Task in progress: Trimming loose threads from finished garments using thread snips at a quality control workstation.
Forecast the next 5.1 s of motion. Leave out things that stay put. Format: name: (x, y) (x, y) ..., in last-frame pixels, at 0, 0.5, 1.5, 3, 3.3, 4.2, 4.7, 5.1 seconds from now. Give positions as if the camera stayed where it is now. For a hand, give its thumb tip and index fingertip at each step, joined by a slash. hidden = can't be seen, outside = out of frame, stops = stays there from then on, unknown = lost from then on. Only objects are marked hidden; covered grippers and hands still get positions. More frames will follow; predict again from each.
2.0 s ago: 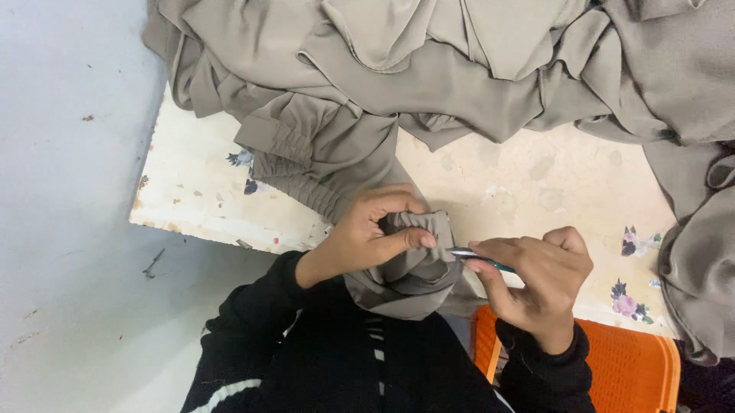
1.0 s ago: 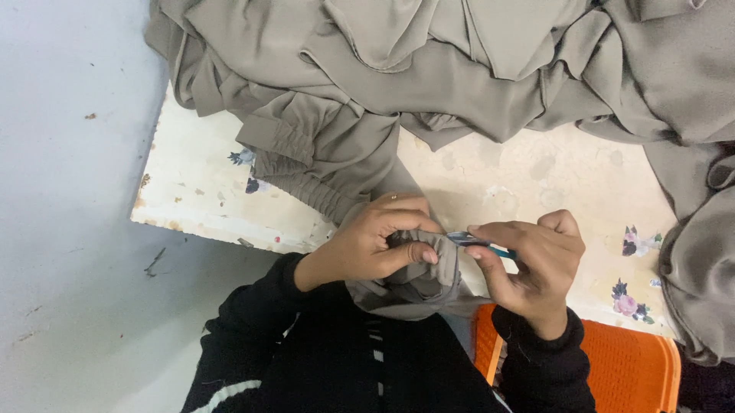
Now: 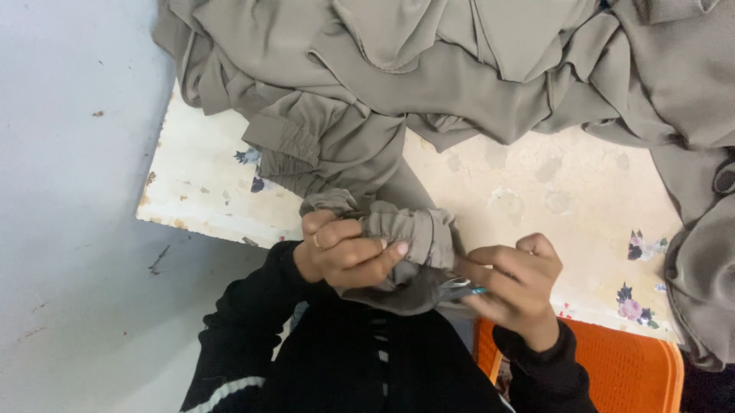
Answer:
teal thread snips: (464, 288) (470, 261) (479, 245) (494, 251) (493, 249) (525, 265) (478, 259) (479, 247)
left hand: (396, 243)/(400, 252) (399, 262)/(406, 266) (400, 259)/(426, 262) (440, 258)/(432, 269) (428, 265)/(428, 271) (434, 256)/(442, 256) (435, 266)/(443, 259) (424, 176)/(418, 166)
right hand: (449, 274)/(459, 269) (454, 267)/(468, 252) (452, 248)/(462, 237) (458, 241)/(462, 236) (453, 253)/(466, 233) (489, 271)/(525, 242) (464, 255)/(470, 250) (438, 244)/(457, 210)

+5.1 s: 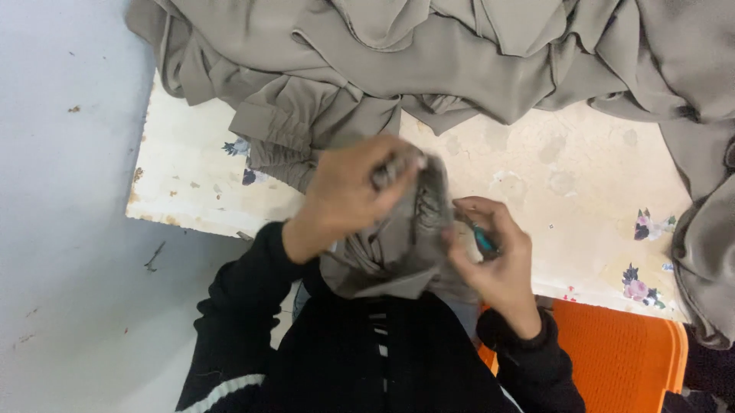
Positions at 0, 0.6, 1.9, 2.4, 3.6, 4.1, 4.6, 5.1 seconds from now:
teal thread snips: (481, 239) (545, 180) (525, 164) (624, 85) (508, 58) (339, 131) (249, 147) (258, 130)
grey elastic-waist trousers: (396, 241) (426, 209) (436, 228) (465, 215) (402, 197) (330, 207) (243, 210) (259, 214)
left hand: (422, 169)/(415, 157) (405, 133)/(413, 144) (442, 220)/(430, 190) (409, 214)/(409, 209) (360, 156)/(346, 160) (272, 166)/(265, 176) (182, 185)/(177, 166) (199, 182)/(231, 149)
right hand: (438, 236)/(458, 201) (512, 176)/(531, 159) (479, 148)/(484, 167) (577, 60)/(577, 92) (462, 66)/(474, 77) (324, 146)/(324, 121) (241, 145)/(226, 146) (245, 149)/(242, 106)

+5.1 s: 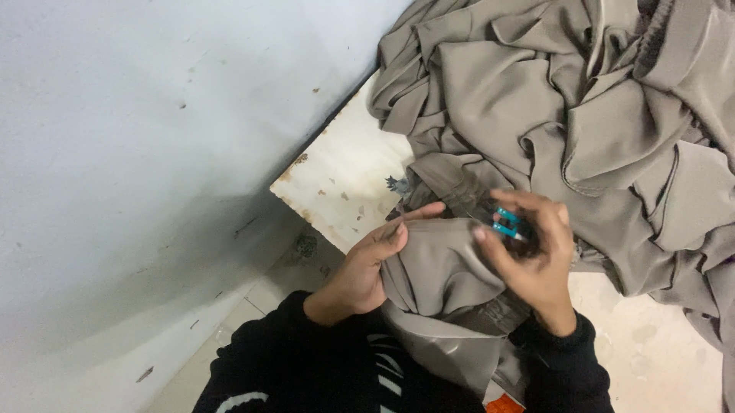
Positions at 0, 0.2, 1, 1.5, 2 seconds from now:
teal thread snips: (503, 223) (516, 248) (584, 316) (599, 187) (595, 101)
grey elastic-waist trousers: (442, 281) (454, 295) (527, 344) (517, 318) (597, 281)
pile of grey garments: (586, 143) (586, 143) (586, 143) (586, 143) (580, 103)
left hand: (406, 224)/(436, 206) (421, 229)/(449, 210) (508, 303)/(534, 272) (474, 257)/(507, 235) (578, 233)/(602, 217)
right hand: (475, 226)/(501, 197) (497, 255)/(514, 240) (571, 311)/(578, 303) (556, 163)/(587, 148) (580, 105)/(619, 69)

